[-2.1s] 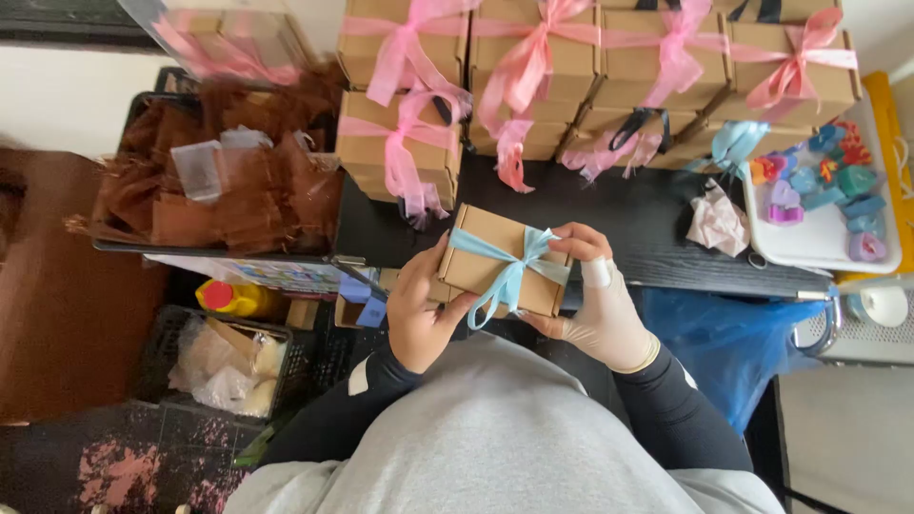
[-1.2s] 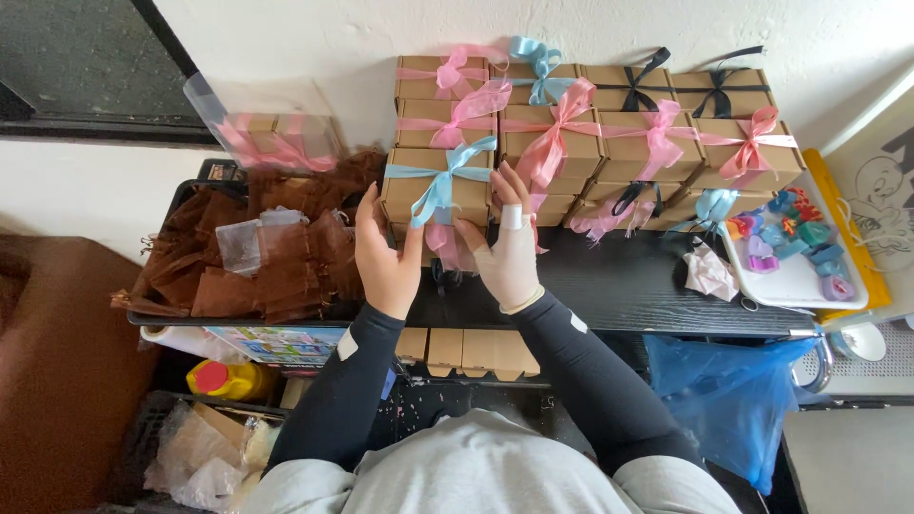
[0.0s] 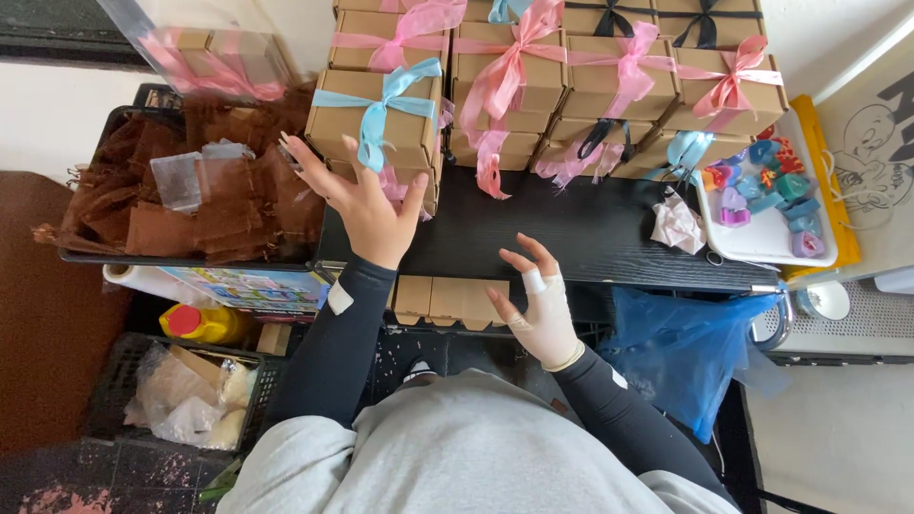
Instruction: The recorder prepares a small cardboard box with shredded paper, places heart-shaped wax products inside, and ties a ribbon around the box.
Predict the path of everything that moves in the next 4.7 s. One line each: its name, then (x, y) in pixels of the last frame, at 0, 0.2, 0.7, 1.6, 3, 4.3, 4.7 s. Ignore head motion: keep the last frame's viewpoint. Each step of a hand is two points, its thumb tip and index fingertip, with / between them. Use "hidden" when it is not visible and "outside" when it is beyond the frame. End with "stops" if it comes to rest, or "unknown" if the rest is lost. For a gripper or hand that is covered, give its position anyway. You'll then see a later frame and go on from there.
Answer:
open small cardboard box: hidden hidden hidden hidden hidden (548, 314) (517, 253)
left hand: (425, 171)/(345, 144) (428, 169)/(346, 143) (431, 287)/(387, 272) (427, 300)/(390, 293) (443, 332)/(429, 291) (506, 296)/(503, 306) (504, 217)/(493, 226)
right hand: (490, 294)/(504, 253) (496, 294)/(510, 253) (503, 300)/(509, 266) (530, 336)/(528, 324) (468, 317)/(492, 298) (554, 371)/(537, 303) (611, 333)/(617, 324)

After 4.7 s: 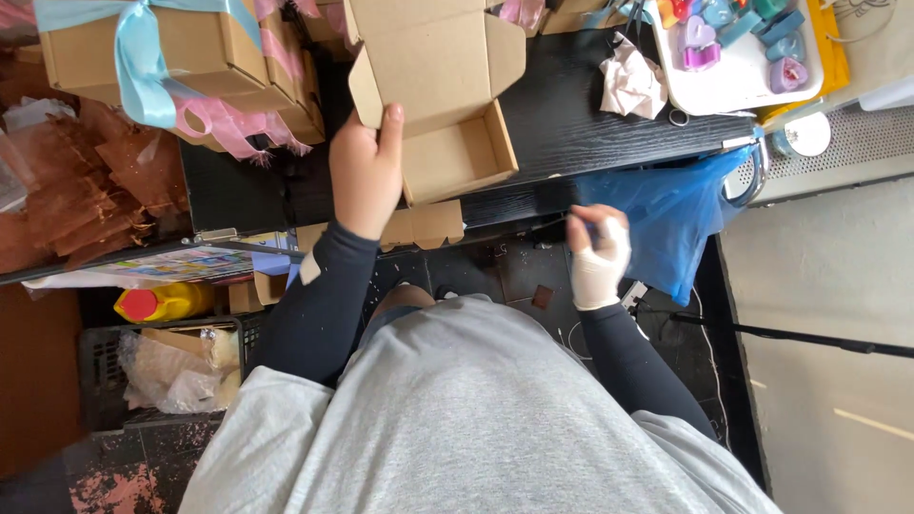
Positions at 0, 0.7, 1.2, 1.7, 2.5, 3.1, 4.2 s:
open small cardboard box: (446, 147) (481, 134) stops
blue plastic bag: (664, 214) (637, 202) (625, 211) (622, 218) (626, 209) (625, 206) (641, 203)
bunch of blue and white shredded paper: hidden hidden hidden (559, 251) (544, 247) (545, 244) (601, 226)
left hand: (397, 106)/(394, 120) (426, 236)/(421, 224) (535, 297)/(547, 276) (526, 268)/(529, 237) (523, 269)/(528, 235) (526, 264)/(522, 250) (521, 256)/(532, 231)
right hand: (571, 222)/(577, 210) (618, 236)/(619, 244) (555, 222)/(542, 227) (533, 279)/(545, 280) (546, 249)/(549, 233) (540, 262)/(534, 232) (594, 229)/(595, 210)

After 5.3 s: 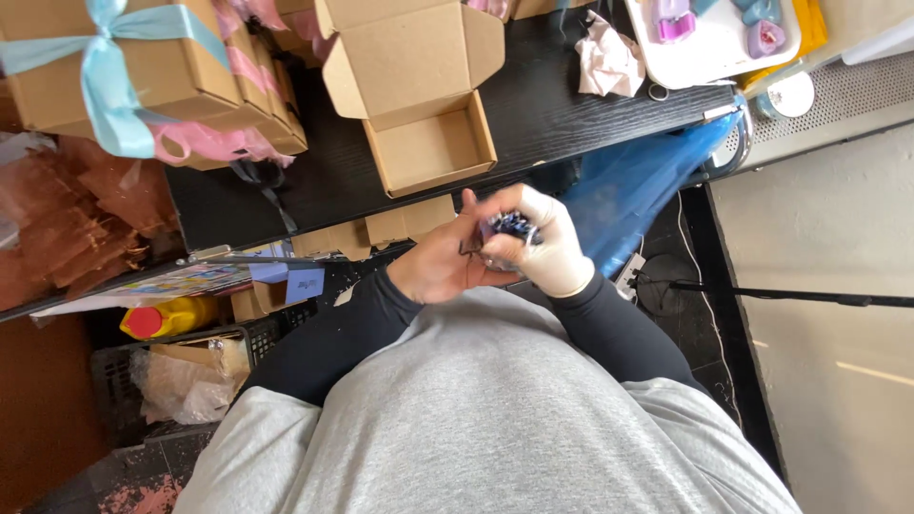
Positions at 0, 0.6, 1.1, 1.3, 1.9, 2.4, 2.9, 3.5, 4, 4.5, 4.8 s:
bunch of blue and white shredded paper: (507, 233) (490, 211) (498, 194) (459, 143) (429, 143) (431, 143) (431, 146) (434, 146) (438, 145) (431, 150) (429, 153)
left hand: (469, 199)/(520, 224) (447, 186)/(514, 176) (493, 181)/(511, 156) (467, 147)/(460, 97) (442, 190)/(411, 165) (437, 196)/(404, 160) (441, 205)/(399, 174) (446, 195)/(404, 171) (457, 191)/(430, 158) (432, 190)/(416, 164) (431, 197)/(404, 187)
right hand: (483, 243)/(484, 210) (468, 219)/(469, 191) (515, 208)/(536, 109) (515, 154)/(529, 102) (446, 204)/(446, 142) (460, 218)/(456, 148) (457, 222)/(454, 151) (456, 215)/(468, 158) (462, 206)/(464, 152) (463, 201)/(464, 152) (460, 208)/(474, 167)

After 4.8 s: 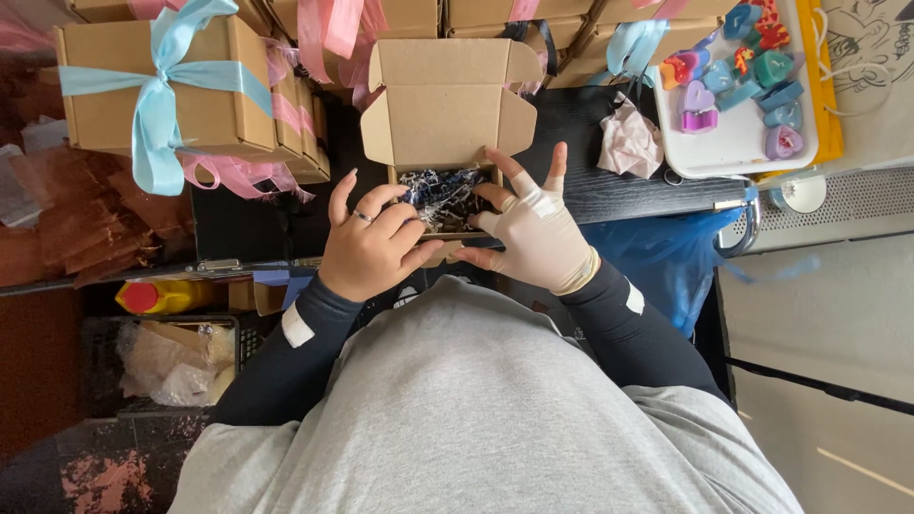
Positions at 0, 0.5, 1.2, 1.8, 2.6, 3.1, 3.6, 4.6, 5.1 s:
crumpled pale pink tissue: (630, 141) (629, 141) (822, 152) (811, 151) (598, 224) (526, 245) (515, 241) (523, 263) (606, 228)
lilac and pink wax heart: (783, 143) (783, 143) (805, 142) (782, 135) (501, 266) (496, 262) (481, 240) (532, 267) (467, 242)
left hand: (439, 245)/(414, 232) (449, 255)/(419, 206) (424, 270)/(404, 201) (423, 256)/(404, 216) (478, 269)/(491, 226) (483, 252)/(476, 196) (487, 260)/(482, 204) (514, 316)/(528, 253) (463, 277)/(441, 221)
right hand: (466, 258)/(484, 220) (594, 170)/(616, 129) (787, 139)/(819, 147) (745, 154)/(788, 140) (535, 268)/(549, 188) (508, 275)/(498, 235) (525, 227)/(503, 207) (539, 274)/(488, 229) (572, 217)/(572, 242)

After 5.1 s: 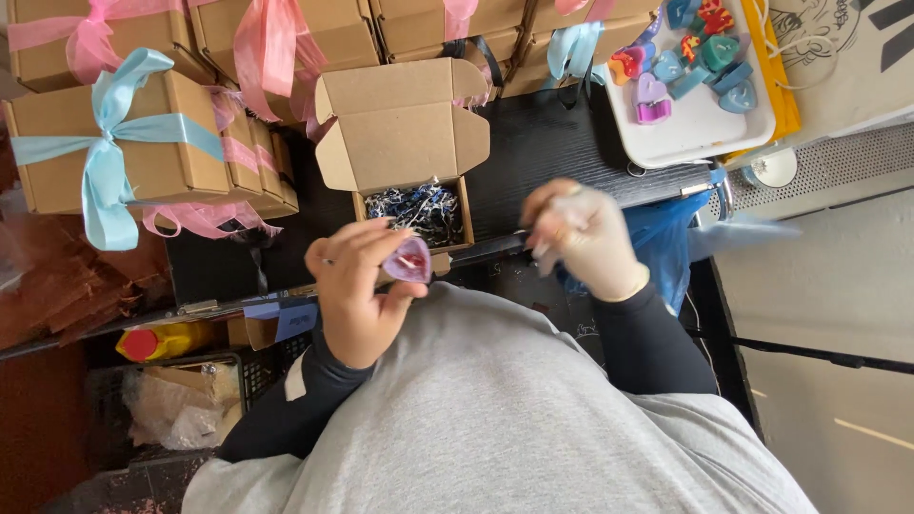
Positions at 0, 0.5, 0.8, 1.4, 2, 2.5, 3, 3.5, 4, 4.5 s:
crumpled pale pink tissue: (557, 228) (717, 96) (718, 107) (517, 269) (514, 218) (475, 264) (447, 300) (498, 255) (477, 309) (370, 323)
lilac and pink wax heart: (408, 261) (336, 249) (334, 236) stops
light blue wax heart: (737, 97) (737, 97) (734, 97) (483, 255) (451, 286) (443, 275) (412, 247) (480, 275) (480, 298) (360, 294)
left hand: (434, 290)/(406, 238) (354, 257)/(329, 239) (355, 251)/(323, 224) (464, 279)/(458, 228) (427, 280)/(448, 234) (424, 282)/(423, 210) (400, 268)/(400, 233) (476, 292)/(471, 262) (470, 320)/(481, 277) (372, 327)/(349, 271)
right hand: (536, 218)/(542, 242) (693, 94)/(722, 69) (700, 100)/(730, 85) (471, 265)/(475, 231) (513, 227)/(514, 183) (459, 278)/(454, 243) (437, 309)/(434, 295) (519, 270)/(467, 221) (497, 317)/(431, 240) (405, 335)/(372, 249)

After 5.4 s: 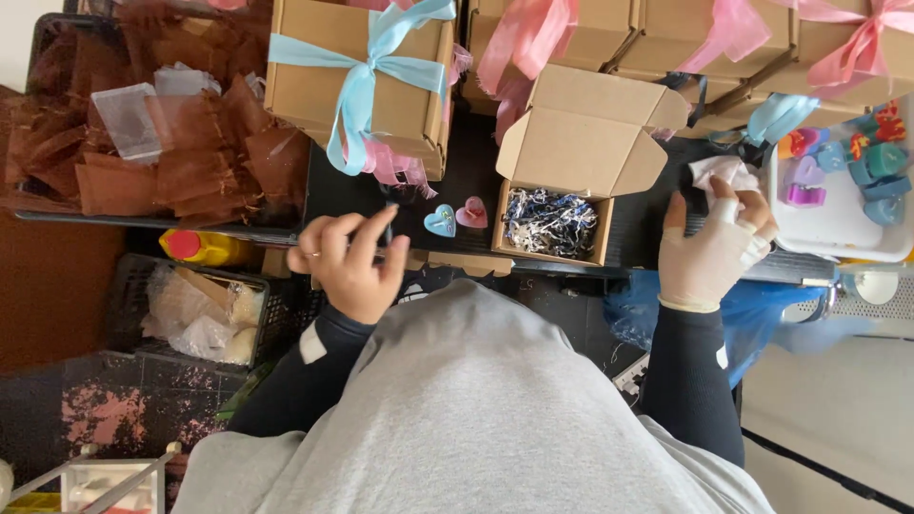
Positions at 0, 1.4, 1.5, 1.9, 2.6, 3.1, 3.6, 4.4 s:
pale grey organza pouch: (127, 121) (132, 111) (148, 100) (95, 125) stops
dark sheer organza pouch: hidden hidden hidden hidden hidden (259, 81) (250, 77) (127, 152)
left hand: (407, 231)/(393, 207) (185, 96)/(176, 104) (155, 96)/(149, 99) (152, 93)/(149, 57) (288, 105)/(280, 97) (245, 84)/(237, 87) (224, 82)/(218, 62) (251, 212)/(241, 194)
right hand: (675, 205)/(709, 190) (636, 187)/(647, 189) (636, 184)/(646, 188) (631, 208)/(638, 218) (555, 232)/(562, 242) (554, 231)/(559, 236) (556, 229)/(559, 236) (538, 250)/(543, 259)

